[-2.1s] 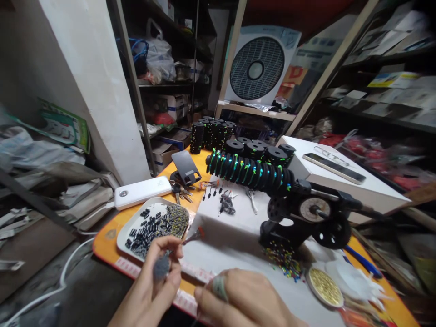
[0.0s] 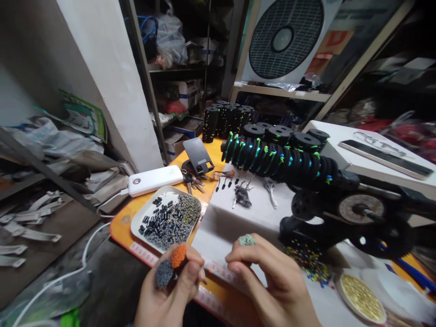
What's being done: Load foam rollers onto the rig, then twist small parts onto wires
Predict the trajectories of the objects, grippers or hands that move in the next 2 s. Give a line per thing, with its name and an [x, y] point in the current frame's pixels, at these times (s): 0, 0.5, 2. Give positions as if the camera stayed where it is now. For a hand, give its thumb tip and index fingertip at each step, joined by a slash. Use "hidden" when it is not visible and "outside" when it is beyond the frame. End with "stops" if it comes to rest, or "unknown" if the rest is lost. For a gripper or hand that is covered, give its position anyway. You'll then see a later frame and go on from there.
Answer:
gray bead bunch on wires: [164, 273] [168, 268] [222, 254]
orange bead bunch on wires: [178, 256] [182, 253] [206, 217]
pale green bead bunch on wires: [246, 241] [246, 244] [255, 237]
left hand: [200, 256]/[198, 271] [206, 257]/[201, 272] [229, 256]/[231, 269]
right hand: [237, 260]/[234, 273] [233, 269]/[230, 281] [234, 258]/[228, 259]

